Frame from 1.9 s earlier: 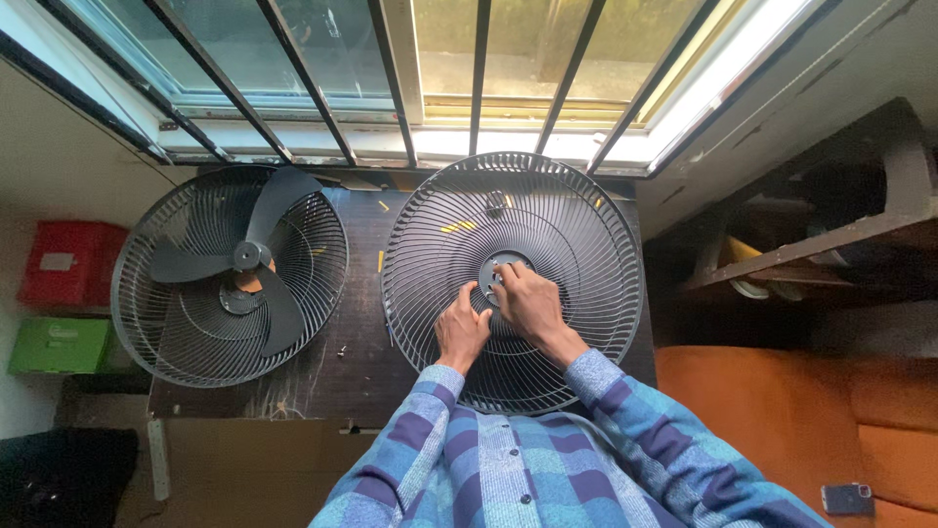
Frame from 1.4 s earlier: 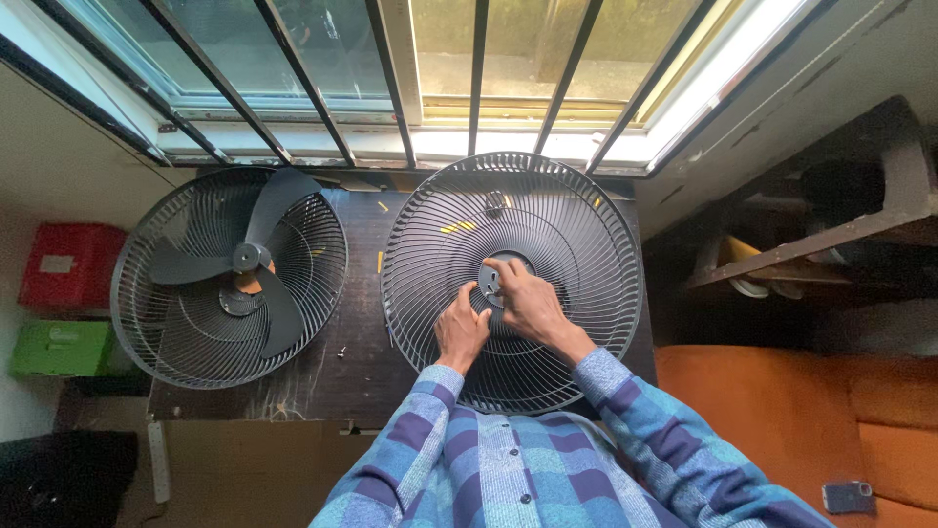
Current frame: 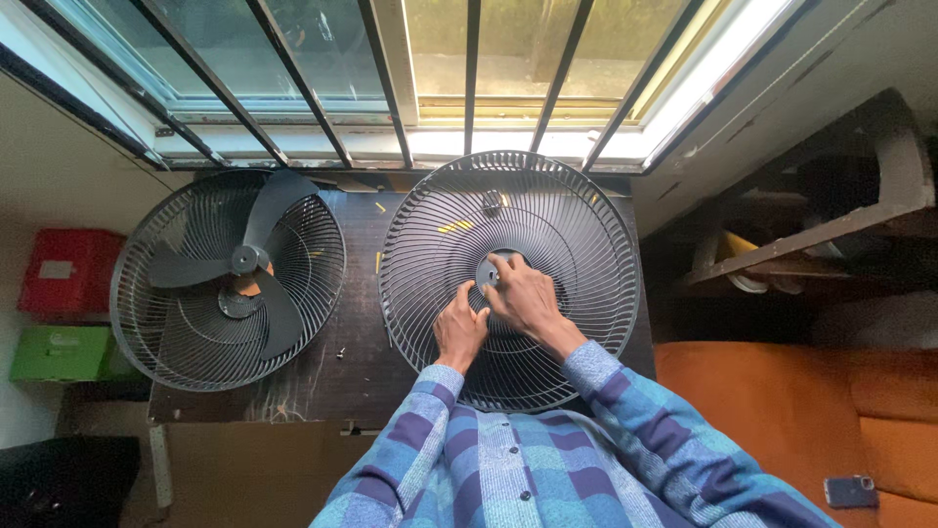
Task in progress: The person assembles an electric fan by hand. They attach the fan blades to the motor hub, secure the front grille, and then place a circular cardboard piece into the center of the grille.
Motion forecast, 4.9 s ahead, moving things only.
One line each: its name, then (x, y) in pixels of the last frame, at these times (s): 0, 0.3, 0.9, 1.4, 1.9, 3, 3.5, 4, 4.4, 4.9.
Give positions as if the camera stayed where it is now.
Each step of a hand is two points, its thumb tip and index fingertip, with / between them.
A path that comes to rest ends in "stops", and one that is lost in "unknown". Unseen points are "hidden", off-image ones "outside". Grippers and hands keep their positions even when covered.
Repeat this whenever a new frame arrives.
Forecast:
right hand: (488, 287)/(491, 256) (495, 298)/(483, 253) (498, 293)/(491, 254) (490, 284)/(496, 261) (492, 286)/(493, 262) (487, 279)/(499, 274) (495, 288)/(492, 261) (492, 283)/(496, 268) (490, 287)/(485, 263) (489, 305)/(479, 269)

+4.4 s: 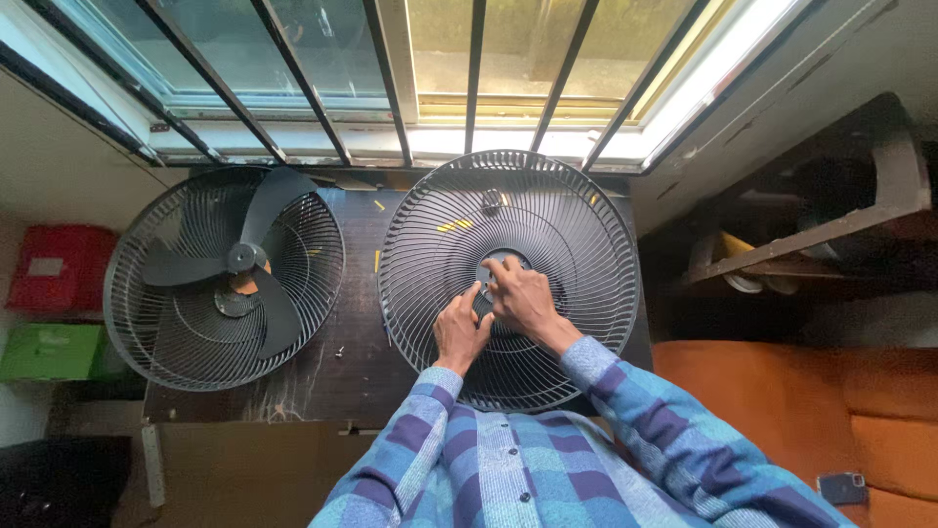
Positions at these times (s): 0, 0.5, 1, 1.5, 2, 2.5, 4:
black-handled screwdriver: (491, 282) (487, 285) (486, 285) (489, 279) (475, 300) (536, 269) (560, 260)
left hand: (490, 317)/(476, 283) (490, 319)/(476, 283) (491, 326)/(480, 285) (491, 326)/(481, 286) (483, 306)/(477, 297) (497, 324)/(486, 287) (365, 325)/(360, 324)
right hand: (491, 286)/(486, 263) (490, 305)/(480, 269) (491, 304)/(483, 270) (487, 288)/(491, 259) (477, 301)/(483, 292) (520, 276)/(526, 270) (398, 316)/(398, 306)

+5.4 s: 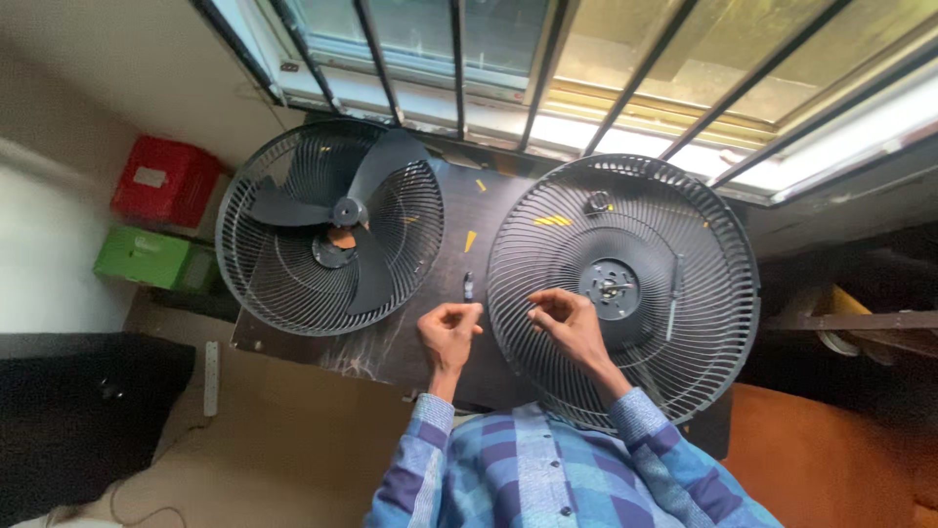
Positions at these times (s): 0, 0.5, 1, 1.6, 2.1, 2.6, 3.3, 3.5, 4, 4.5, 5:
small silver screw: (479, 308) (604, 326) (645, 307) (635, 281) stops
left hand: (476, 308)/(475, 311) (605, 325)/(597, 309) (623, 316)/(608, 300) (625, 347)/(608, 287) unknown
right hand: (531, 313)/(530, 300) (620, 332)/(611, 327) (655, 307)/(650, 302) (645, 290)/(641, 283) (644, 290)/(643, 285) (637, 286)/(644, 289) (642, 292)/(641, 284) (646, 285)/(645, 280) (664, 298)/(683, 306) (683, 301)/(671, 304) (657, 309)/(643, 314)

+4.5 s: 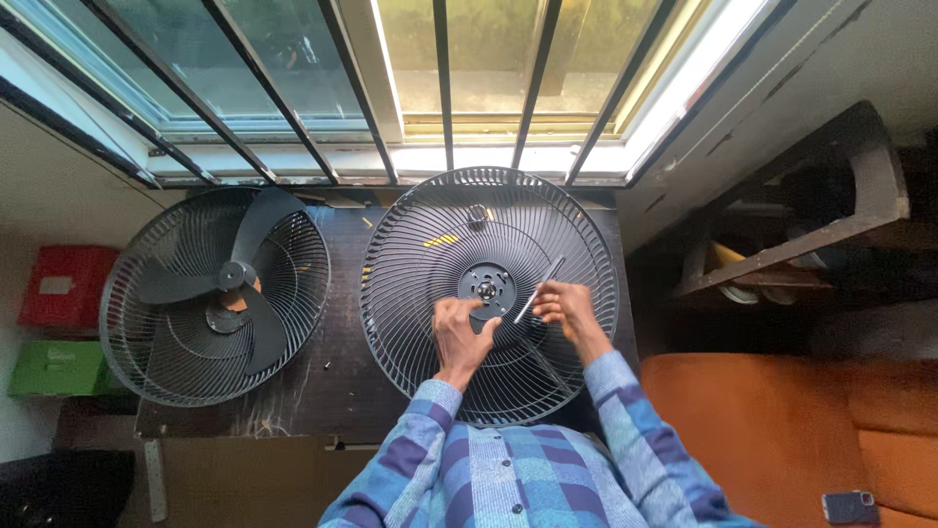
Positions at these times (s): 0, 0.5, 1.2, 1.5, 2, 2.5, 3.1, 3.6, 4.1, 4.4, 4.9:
black-handled screwdriver: (541, 287) (525, 294) (534, 277) (517, 264) (514, 266) (506, 268) (502, 272) (501, 265) stops
left hand: (499, 322)/(478, 299) (498, 322)/(494, 318) (489, 320)/(470, 284) (486, 332)/(475, 292) stops
right hand: (545, 284)/(538, 290) (516, 298)/(509, 305) (522, 281)/(521, 273) (515, 268)/(516, 257) (512, 270)/(512, 260) (507, 272)/(505, 263) (507, 274)/(503, 271) (508, 263)/(505, 253) (503, 263)/(506, 233) (497, 256)/(498, 236) (506, 264)/(500, 228)

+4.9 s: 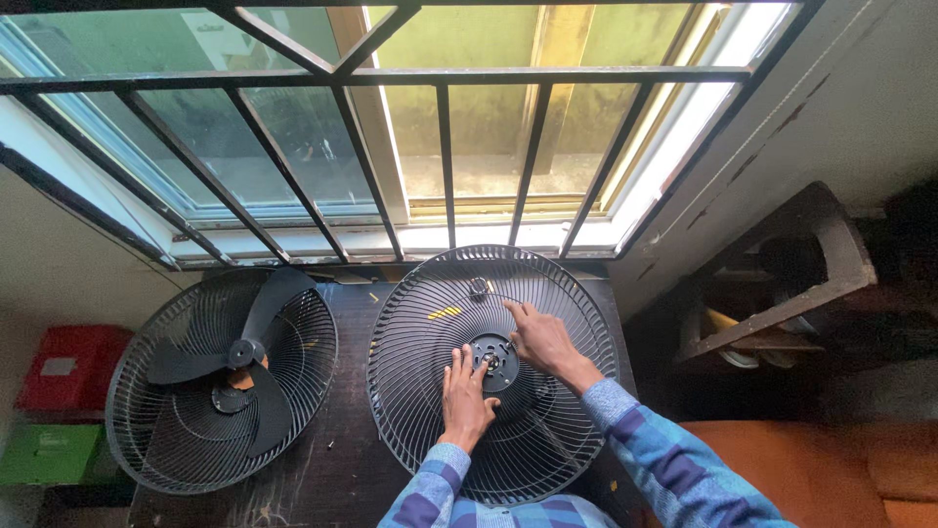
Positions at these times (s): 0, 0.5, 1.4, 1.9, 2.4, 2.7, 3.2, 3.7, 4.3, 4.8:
right hand: (514, 336)/(507, 301) (523, 337)/(511, 299) (515, 338)/(507, 308) (519, 332)/(514, 303) (502, 330)/(513, 325) (515, 337)/(506, 305) (505, 329)/(519, 334) (511, 341)/(506, 319) (508, 335)/(508, 318) (503, 330)/(512, 326)

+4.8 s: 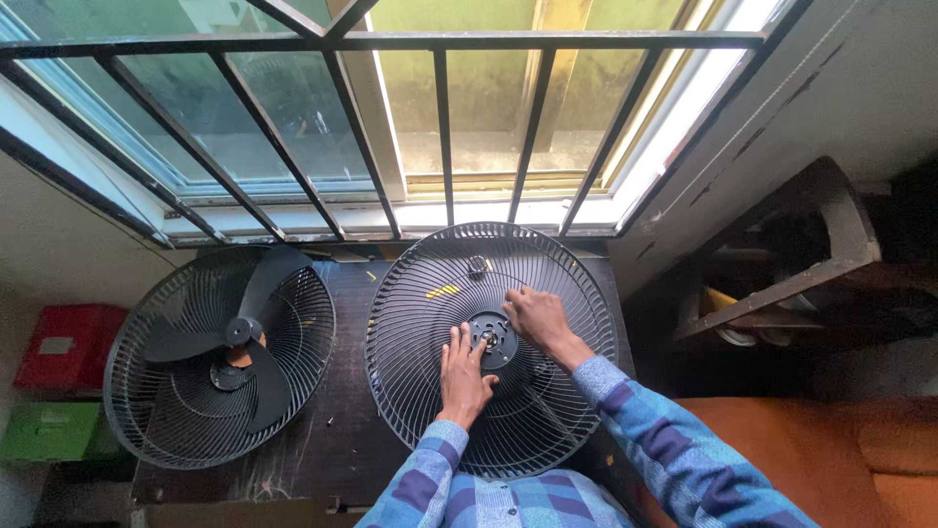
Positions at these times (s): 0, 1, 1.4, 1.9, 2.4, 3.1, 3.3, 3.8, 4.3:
left hand: (495, 380)/(483, 341) (493, 381)/(482, 340) (493, 380)/(481, 340) (492, 381)/(481, 341) (492, 382)/(481, 342) (492, 382)/(481, 364) stops
right hand: (503, 306)/(512, 302) (499, 309)/(515, 311) (515, 314)/(502, 281) (503, 303)/(512, 302) (519, 317)/(502, 292) (517, 317)/(519, 309) (515, 313)/(519, 306) (518, 318)/(509, 308) (516, 319)/(510, 306)

